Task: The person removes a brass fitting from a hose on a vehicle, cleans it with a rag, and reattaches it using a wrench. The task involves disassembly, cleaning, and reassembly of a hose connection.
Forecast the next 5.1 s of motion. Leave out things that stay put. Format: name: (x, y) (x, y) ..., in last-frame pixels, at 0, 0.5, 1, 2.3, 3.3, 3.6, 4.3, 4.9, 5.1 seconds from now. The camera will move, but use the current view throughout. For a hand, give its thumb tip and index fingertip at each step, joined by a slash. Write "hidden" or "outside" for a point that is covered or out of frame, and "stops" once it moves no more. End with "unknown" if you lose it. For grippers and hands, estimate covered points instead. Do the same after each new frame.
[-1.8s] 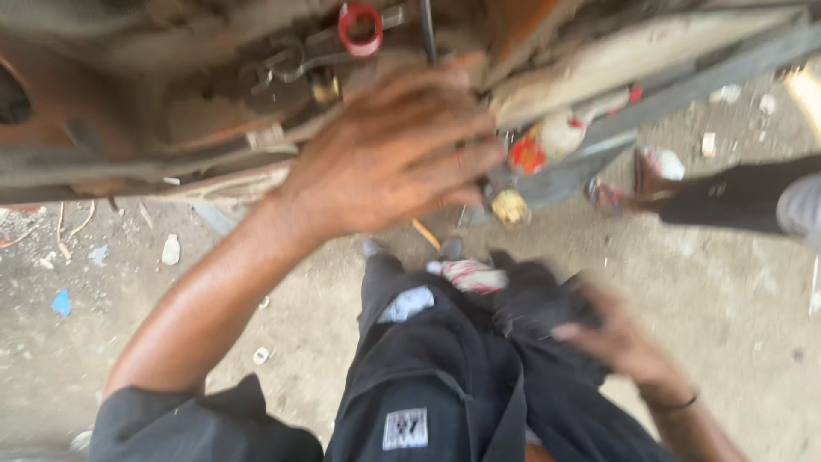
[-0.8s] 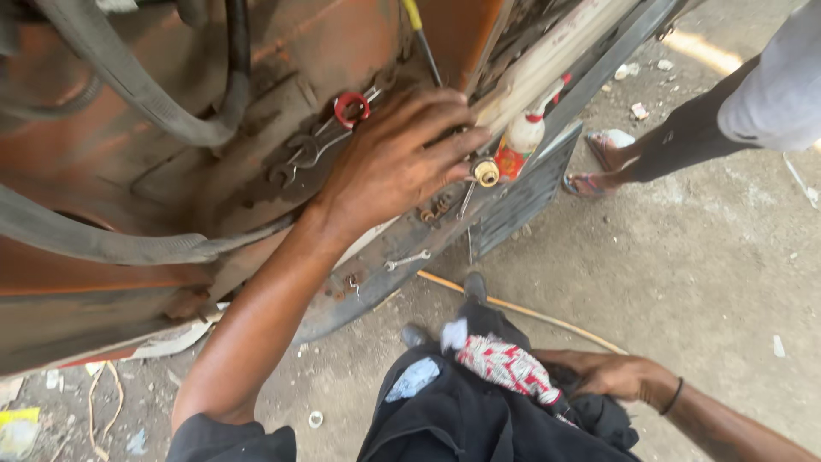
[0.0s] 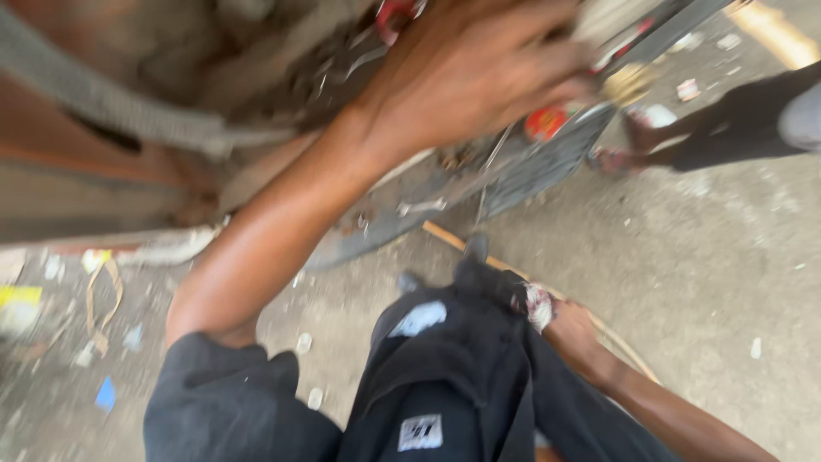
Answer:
brass hose fitting: (625, 85) (645, 84) hidden outside (622, 58) (638, 59) (634, 90) (597, 109) (594, 125)
large open-end wrench: hidden hidden hidden hidden (674, 149) (624, 145) (752, 145) (689, 118) (671, 126)
red, white and black rag: (536, 305) (554, 305) stops
left hand: (570, 105)/(571, 63) (615, 72)/(627, 44) unknown
right hand: (538, 318)/(533, 298) (439, 194)/(444, 186) (455, 76)/(453, 49) (431, 34)/outside (674, 198)/(698, 168) (640, 201)/(653, 182) (676, 171)/(711, 135) (581, 117)/(609, 91) (580, 139)/(611, 104)

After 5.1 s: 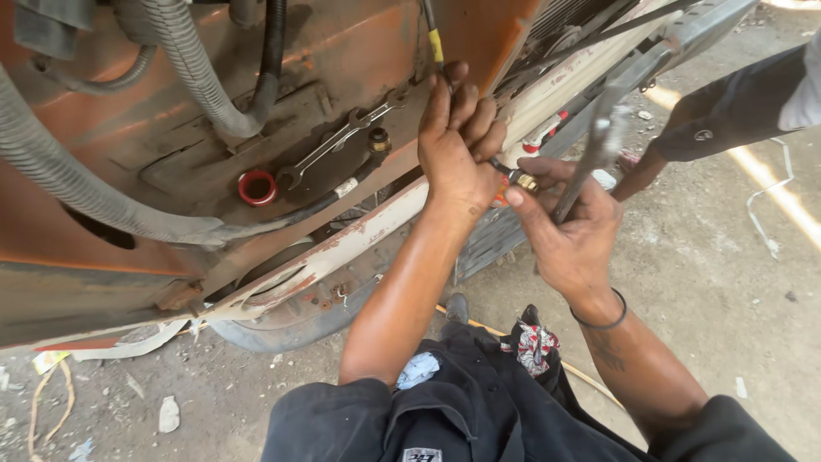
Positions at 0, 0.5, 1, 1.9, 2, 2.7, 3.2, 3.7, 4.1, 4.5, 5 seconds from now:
thin black hose with yellow label: (437, 54) (416, 58) (407, 65) (404, 67) (398, 68) (376, 50) (368, 74) (370, 87) (373, 69) (364, 81) (364, 67)
brass hose fitting: (525, 181) (491, 187) (482, 201) (493, 201) (485, 201) (459, 189) (452, 202) (447, 207) (448, 200) (433, 213) (429, 198)
large open-end wrench: (581, 173) (543, 220) (584, 237) (521, 242) (558, 268) (486, 225) (529, 274) (491, 254) (514, 262) (474, 246) (466, 228)
left hand: (426, 73)/(463, 64) (416, 83)/(444, 59) (405, 93)/(432, 63) (402, 96)/(426, 70) (401, 97)/(422, 72) (380, 94)/(400, 64) (371, 107)/(383, 78) (371, 103)/(383, 68) (367, 104)/(385, 73) stops
right hand: (516, 193)/(533, 164) (552, 251)/(561, 205) (559, 259)/(569, 214) (529, 263)/(536, 242) (533, 267)/(541, 246) (515, 265)/(513, 238) (515, 269)/(508, 244) (503, 266)/(503, 234) (505, 272)/(499, 248) (496, 273)/(490, 242) (500, 272)/(491, 241)

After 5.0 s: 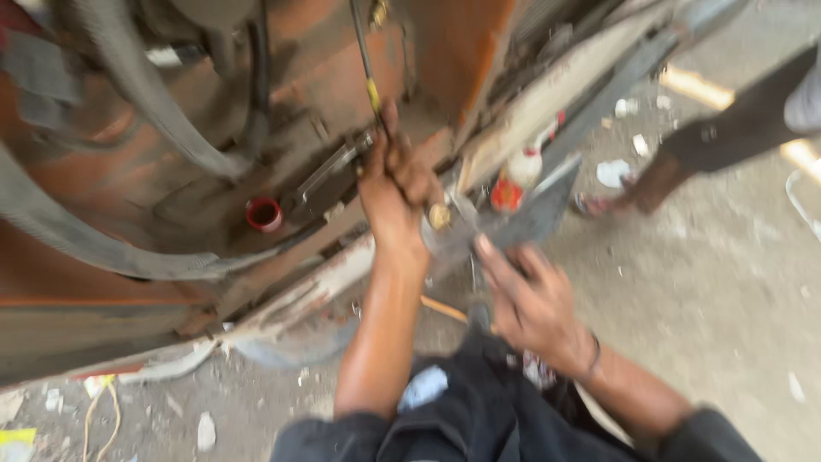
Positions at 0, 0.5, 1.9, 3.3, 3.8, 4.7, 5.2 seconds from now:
thin black hose with yellow label: (373, 95) (376, 96) (376, 110) (472, 187) (436, 97) (409, 104) (432, 99)
brass hose fitting: (439, 216) (449, 219) (447, 222) (479, 208) (477, 213) (505, 194) (511, 192)
large open-end wrench: (475, 244) (519, 287) (482, 261) hidden hidden (381, 271) (381, 271)
left hand: (378, 129)/(397, 99) (378, 137)/(393, 110) (375, 132)/(389, 101) (444, 109)/(459, 139) (436, 116)/(459, 106) (419, 134)/(444, 113) (419, 127)/(457, 164)
right hand: (511, 287)/(499, 257) (511, 288)/(508, 263) (503, 283)/(494, 248) (392, 281)/(387, 252) (454, 248)/(453, 231) (522, 199)/(521, 177) (524, 192)/(524, 173)

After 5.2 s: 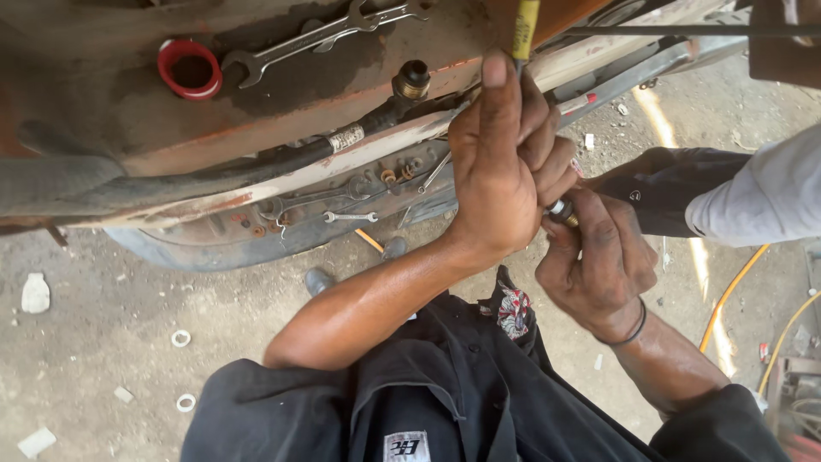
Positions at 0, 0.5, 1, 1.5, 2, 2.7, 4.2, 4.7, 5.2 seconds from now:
thin black hose with yellow label: (525, 31) (528, 43) (513, 50) (499, 62) (500, 48) (488, 47) (478, 53) (480, 49) (464, 46)
brass hose fitting: (564, 214) (564, 235) (563, 252) (562, 265) (594, 237) hidden hidden hidden hidden
left hand: (488, 72)/(509, 147) (496, 88)/(516, 140) (496, 90)/(511, 147) (488, 96)/(506, 155) (487, 93)/(495, 164) (473, 87)/(488, 147) (470, 101)/(480, 147) (456, 86)/(480, 146) (451, 86)/(471, 147)
right hand: (562, 207)/(581, 189) (544, 191)/(537, 206) (530, 214)/(543, 210) (581, 254)/(551, 251) (547, 235)/(559, 209) (521, 214)/(542, 209) (526, 206)/(542, 199) (569, 208)/(570, 206) (612, 235)/(597, 233)

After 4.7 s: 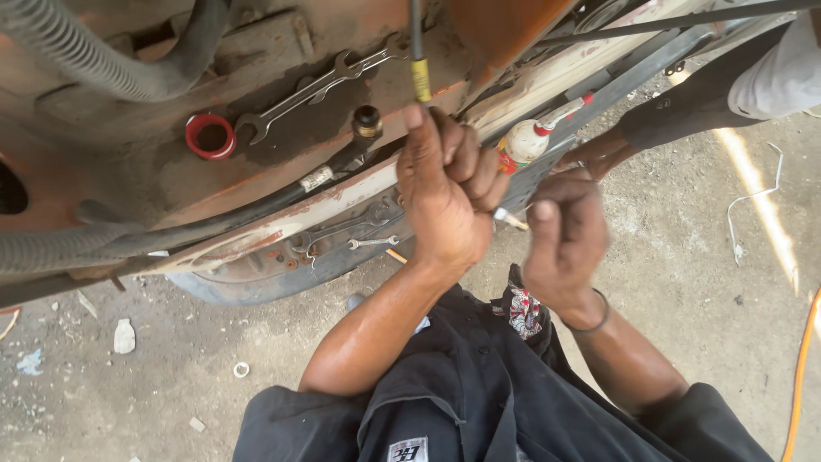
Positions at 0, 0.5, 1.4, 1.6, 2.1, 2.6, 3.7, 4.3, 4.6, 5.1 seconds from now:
thin black hose with yellow label: (421, 80) (407, 79) (414, 83) (417, 86) (418, 84) (433, 83) (430, 85) (427, 95) (425, 99) (435, 107)
left hand: (403, 113)/(439, 159) (398, 113)/(433, 161) (404, 118)/(436, 165) (405, 118)/(436, 163) (409, 118)/(438, 162) (421, 117)/(447, 163) (420, 118)/(450, 159) (423, 130)/(455, 164) (421, 131)/(459, 167) (427, 136)/(459, 174)
right hand: (542, 206)/(544, 204) (584, 227)/(574, 228) (492, 205)/(498, 207) (495, 207)/(488, 216) (498, 220)/(506, 204) (495, 220)/(496, 216) (495, 218)/(495, 204) (516, 205)/(515, 190) (528, 208)/(532, 191) (529, 191)/(525, 192)

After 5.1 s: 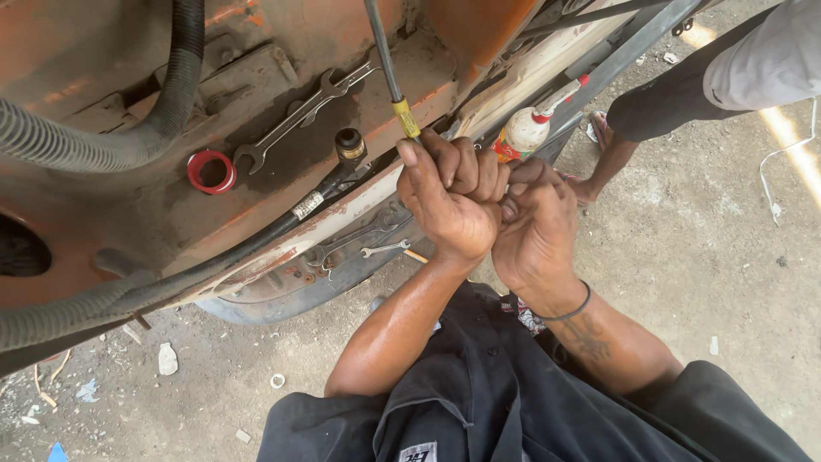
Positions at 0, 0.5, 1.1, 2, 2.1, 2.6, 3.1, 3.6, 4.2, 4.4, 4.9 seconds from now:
thin black hose with yellow label: (405, 118) (395, 117) (406, 121) (388, 120) (392, 121) (409, 122) (390, 122) (414, 121) (397, 129) (395, 127) (389, 121)
brass hose fitting: hidden hidden hidden hidden hidden hidden hidden hidden hidden (503, 217) (530, 219)
left hand: (400, 149)/(441, 180) (391, 146)/(436, 175) (403, 148)/(443, 177) (382, 151)/(425, 184) (383, 148)/(427, 184) (405, 149)/(434, 181) (387, 144)/(420, 180) (407, 153)/(448, 192) (393, 161)/(427, 195) (390, 155)/(422, 189) (387, 152)/(423, 187)
right hand: (518, 187)/(515, 188) (511, 196)/(511, 174) (515, 181)/(518, 186) (495, 209)/(509, 200) (494, 202)/(508, 194) (490, 194)/(481, 206) (515, 175)/(492, 208) (506, 220)/(518, 208) (503, 186)/(490, 220) (516, 203)/(494, 198) (552, 215)/(528, 203)

